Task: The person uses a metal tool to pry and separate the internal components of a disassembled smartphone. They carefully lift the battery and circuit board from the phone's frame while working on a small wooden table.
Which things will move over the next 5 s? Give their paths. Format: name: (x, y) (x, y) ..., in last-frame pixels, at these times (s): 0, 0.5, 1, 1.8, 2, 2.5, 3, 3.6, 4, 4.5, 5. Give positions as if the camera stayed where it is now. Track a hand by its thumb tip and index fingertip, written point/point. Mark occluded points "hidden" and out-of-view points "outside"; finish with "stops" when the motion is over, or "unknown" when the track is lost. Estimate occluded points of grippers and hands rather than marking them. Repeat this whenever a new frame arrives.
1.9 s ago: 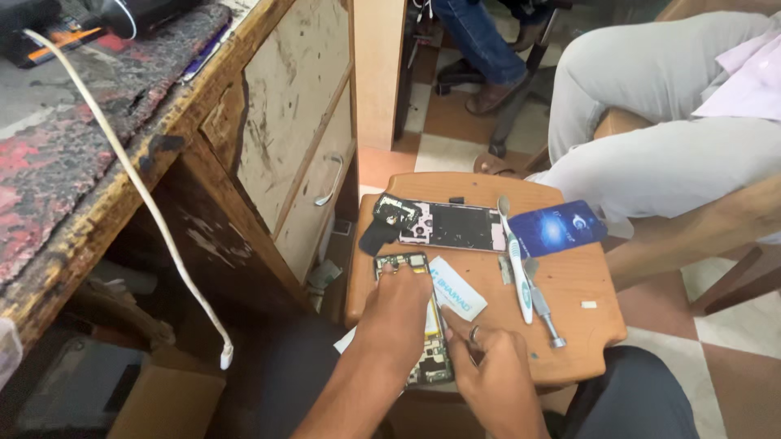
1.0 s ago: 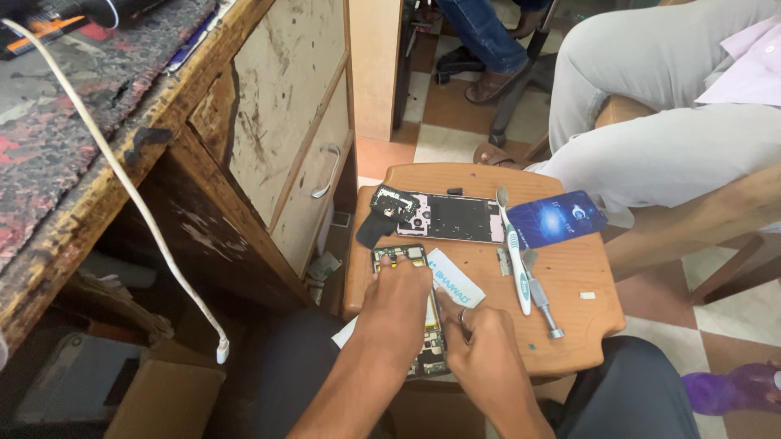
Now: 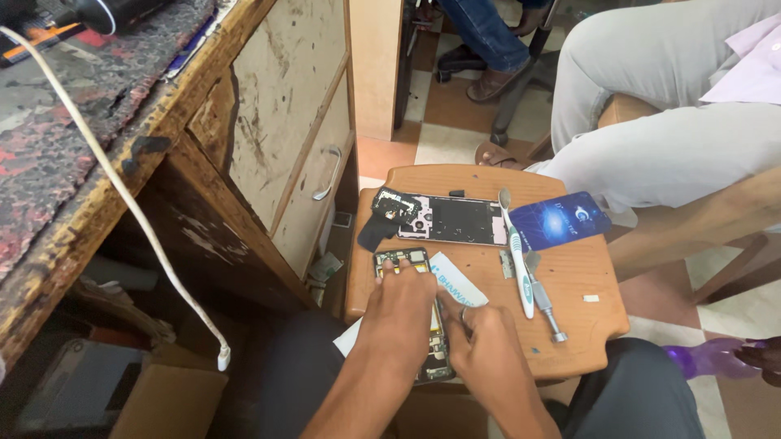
opened smartphone with exposed battery: (412, 315) (411, 317) (410, 317) (410, 318) (412, 318) (410, 318) (413, 319) (414, 320) (413, 314) (400, 315) (395, 315)
metal tweezers: (458, 322) (455, 323) (455, 327) (460, 328) (460, 327) (457, 320) (463, 310) (477, 311) (478, 323) (509, 331) (502, 333)
white paper with teal lettering: (430, 304) (430, 304) (430, 304) (430, 304) (430, 304) (430, 304) (430, 304) (445, 310) (428, 316) (427, 326) (424, 326)
left hand: (407, 322)/(419, 299) (413, 311)/(424, 293) (412, 317)/(419, 289) (413, 324)/(420, 297) (415, 318)/(420, 295) (415, 320)/(419, 306) (413, 309)/(423, 295) (433, 328)/(384, 228) (439, 353)/(396, 255) (409, 370)/(419, 273) (396, 356)/(420, 278)
right hand: (451, 318)/(453, 322) (449, 319)/(442, 305) (450, 325)/(442, 304) (446, 322)/(444, 297) (447, 322)/(441, 299) (447, 314)/(437, 287) (449, 305)/(445, 279) (466, 315)/(481, 323) (467, 318)/(484, 339) (486, 327)/(487, 303) (490, 336)/(483, 316)

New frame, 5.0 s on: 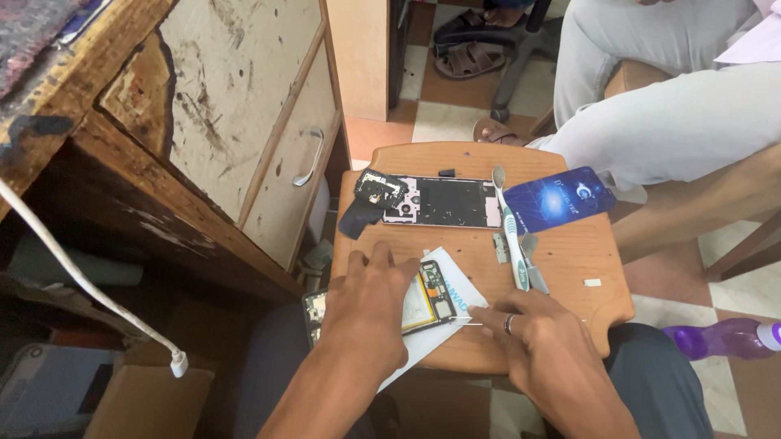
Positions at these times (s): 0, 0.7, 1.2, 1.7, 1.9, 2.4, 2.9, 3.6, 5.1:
metal tweezers: (498, 326) (508, 323) (507, 317) (473, 351) (467, 344) (483, 355) (482, 364) (487, 357) (478, 363)
white paper with teal lettering: (412, 320) (407, 327) (401, 329) stops
left hand: (381, 353)/(408, 267) (380, 351)/(412, 275) (379, 335)/(415, 263) (382, 320)/(414, 266) (383, 323)/(411, 265) (383, 332)/(410, 263) (382, 336)/(411, 262) stops
right hand: (484, 329)/(477, 308) (497, 335)/(468, 308) (515, 336)/(470, 309) (473, 352)/(466, 337) (486, 386)/(473, 352) (463, 343)/(476, 325) (473, 367)/(471, 353) (484, 357)/(475, 326) (461, 359)/(474, 364)

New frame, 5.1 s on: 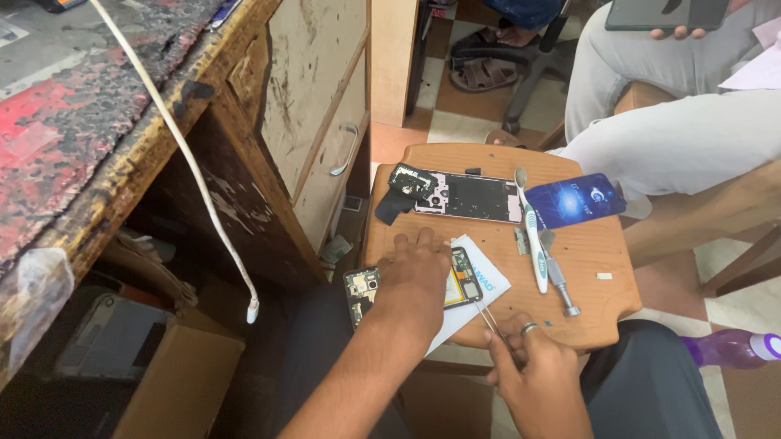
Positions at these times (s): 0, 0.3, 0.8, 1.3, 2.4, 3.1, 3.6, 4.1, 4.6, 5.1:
opened smartphone with exposed battery: (412, 287) (413, 287) (411, 287) (413, 290) (421, 296) (443, 304) (445, 312) stops
metal tweezers: (499, 335) (494, 336) (485, 334) (491, 336) (504, 348) (537, 333) (541, 334) (531, 338) stops
white paper with teal lettering: (433, 304) (433, 304) (433, 304) (434, 307) (439, 309) (455, 336) (443, 358) (445, 355) (447, 353) (449, 350)
left hand: (417, 312)/(439, 248) (418, 309)/(440, 248) (417, 310)/(442, 246) (425, 326)/(442, 247) (437, 336)/(432, 259) (471, 330)/(450, 262) (476, 340)/(458, 281) (479, 344)/(453, 253) (477, 345)/(454, 278) (474, 343)/(452, 271)
right hand: (484, 331)/(495, 336) (484, 337)/(495, 335) (487, 337)/(488, 339) (487, 337)/(490, 329) (494, 347)/(505, 332) (524, 335)/(541, 310) (535, 338)/(546, 319) (530, 338)/(527, 327) (527, 336)/(521, 327) (526, 345)/(523, 330)

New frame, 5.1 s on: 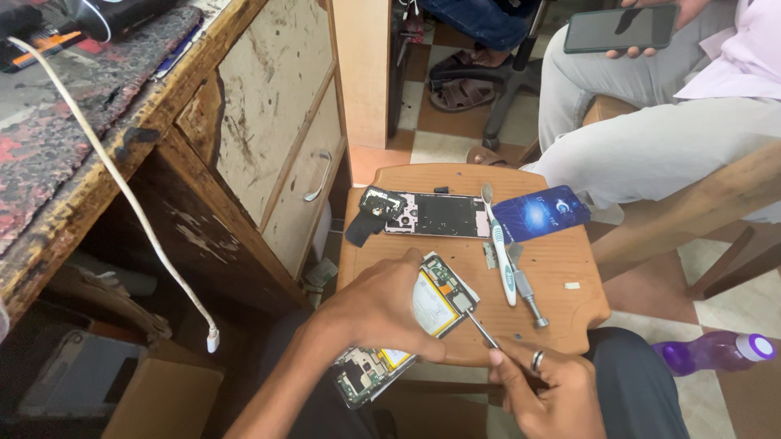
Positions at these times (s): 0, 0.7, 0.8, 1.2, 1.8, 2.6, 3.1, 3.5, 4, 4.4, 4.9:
opened smartphone with exposed battery: (405, 327) (404, 326) (403, 327) (403, 328) (401, 326) (401, 326) (390, 313) stops
metal tweezers: (494, 345) (494, 346) (495, 343) (494, 342) (498, 346) (497, 331) (506, 321) (504, 329) (491, 341) (476, 357) (514, 337)
white paper with teal lettering: (409, 365) hidden hidden hidden hidden hidden (406, 332) stops
left hand: (433, 357)/(415, 286) (431, 350)/(414, 280) (429, 351)/(414, 281) (436, 351)/(422, 274) (434, 346)/(425, 271) (436, 341)/(429, 271) (419, 335)/(404, 256) (412, 340)/(402, 266) (450, 319)/(451, 292) (430, 330)/(426, 326) (394, 397)/(392, 355)
right hand: (495, 355)/(493, 340) (490, 351)/(487, 358) (493, 348)/(491, 339) (489, 349)/(496, 331) (488, 353)/(498, 330) (502, 343)/(501, 326) (510, 334)/(505, 312) (511, 331)/(493, 320) (500, 342)/(482, 332) (485, 356)/(470, 355) (511, 341)/(512, 319)

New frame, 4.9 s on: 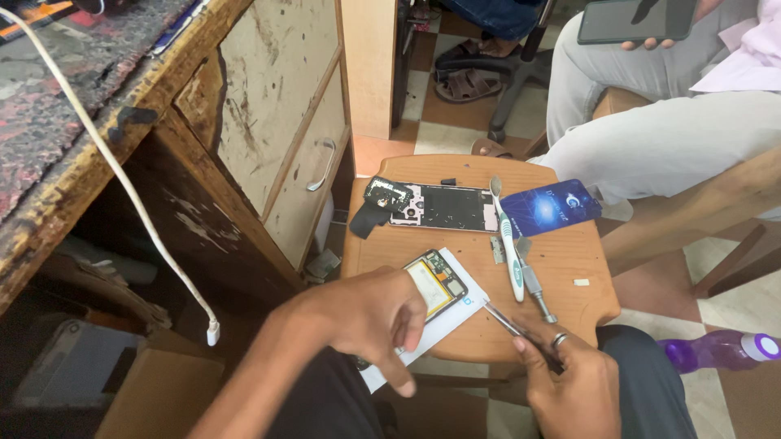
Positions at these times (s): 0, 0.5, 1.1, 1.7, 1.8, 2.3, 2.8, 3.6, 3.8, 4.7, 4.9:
opened smartphone with exposed battery: (402, 309) (406, 304) (407, 280) (405, 283) (404, 284) (402, 283) (407, 279) (416, 275) stops
metal tweezers: (524, 337) (518, 326) (475, 338) (477, 343) (494, 335) (479, 359) (471, 370) (458, 363) (456, 360) stops
white paper with teal lettering: (414, 321) (420, 314) (410, 297) (406, 296) (405, 296) (404, 293) (402, 290) (415, 294) stops
left hand: (402, 395)/(400, 352) (408, 348)/(430, 277) (390, 308)/(452, 260) (396, 306)/(444, 277) (414, 319)/(445, 278) (418, 327)/(444, 280) (408, 291)/(436, 283) (390, 293)/(414, 246) (390, 297)/(415, 250) (387, 299)/(414, 255) (385, 300)/(413, 257)
right hand: (520, 340)/(522, 317) (517, 329)/(521, 320) (474, 344)/(475, 331) (471, 343)/(482, 319) (486, 340)/(497, 301) (478, 364)/(474, 332) (471, 380)/(461, 338) (463, 390)/(446, 339) (461, 382)/(447, 338) (451, 377)/(435, 337) (445, 374)/(431, 330)

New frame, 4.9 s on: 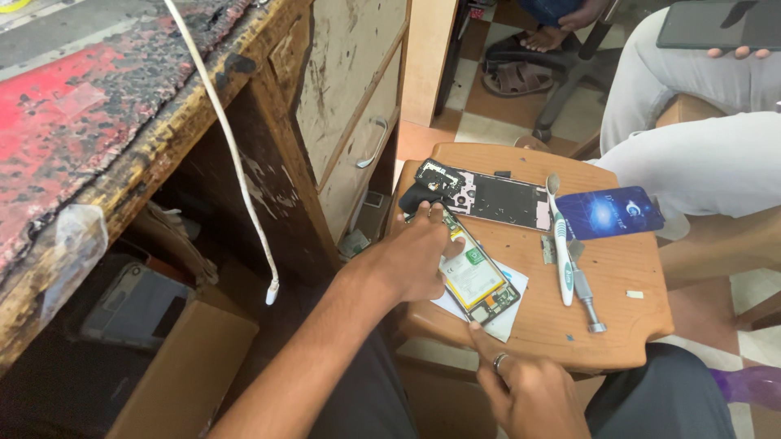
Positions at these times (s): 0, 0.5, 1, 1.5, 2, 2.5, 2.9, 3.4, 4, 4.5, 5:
metal tweezers: (488, 352) (489, 359) (489, 362) (490, 362) (496, 356) (503, 368) (503, 360) stops
left hand: (430, 284)/(461, 245) (451, 289)/(462, 246) (449, 291)/(461, 249) (448, 289)/(458, 251) (451, 290)/(463, 249) (460, 297)/(461, 246) stops
right hand: (481, 366)/(471, 321) (487, 377)/(475, 323) (491, 385)/(481, 327) (488, 374)/(475, 321) (491, 366)/(488, 325) (498, 371)/(483, 332) (498, 366)/(483, 323) (498, 368)/(479, 323) (496, 359)/(476, 323) (495, 356)/(482, 315) (491, 360)/(482, 321)

